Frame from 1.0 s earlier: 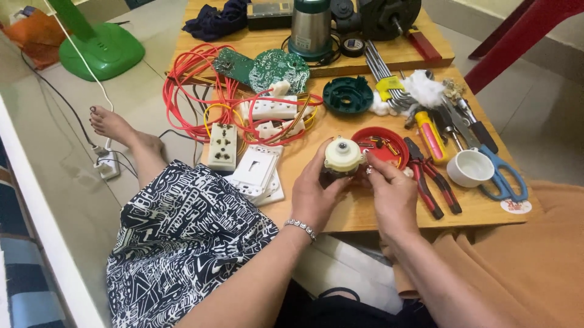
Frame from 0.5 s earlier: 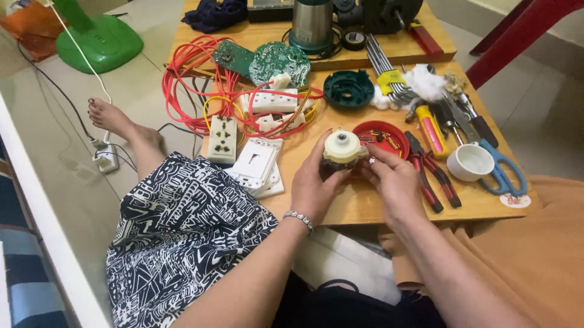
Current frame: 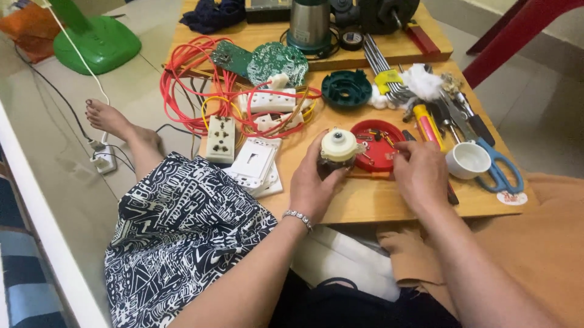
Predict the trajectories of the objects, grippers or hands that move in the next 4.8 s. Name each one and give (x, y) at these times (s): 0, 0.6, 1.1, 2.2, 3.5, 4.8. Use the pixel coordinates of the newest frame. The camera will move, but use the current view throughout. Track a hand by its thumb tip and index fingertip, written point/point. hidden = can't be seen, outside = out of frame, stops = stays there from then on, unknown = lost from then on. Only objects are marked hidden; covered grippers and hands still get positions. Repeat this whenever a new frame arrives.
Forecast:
left hand: (349, 172)/(326, 129) (349, 174)/(326, 130) (349, 172)/(323, 128) (351, 173)/(324, 142) (350, 166)/(340, 167) (351, 171)/(344, 167)
right hand: (395, 157)/(396, 147) (389, 159)/(390, 156) (390, 153)/(395, 146) (369, 153)/(369, 154) (358, 158)/(360, 157) (361, 161)/(363, 158)

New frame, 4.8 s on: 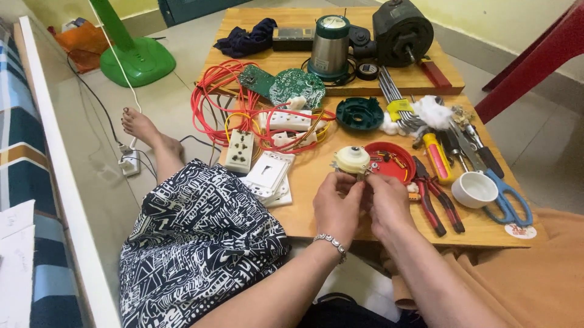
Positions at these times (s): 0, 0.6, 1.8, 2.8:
left hand: (361, 186)/(355, 182) (354, 187)/(344, 174) (318, 169)/(317, 157) (324, 171)/(330, 163)

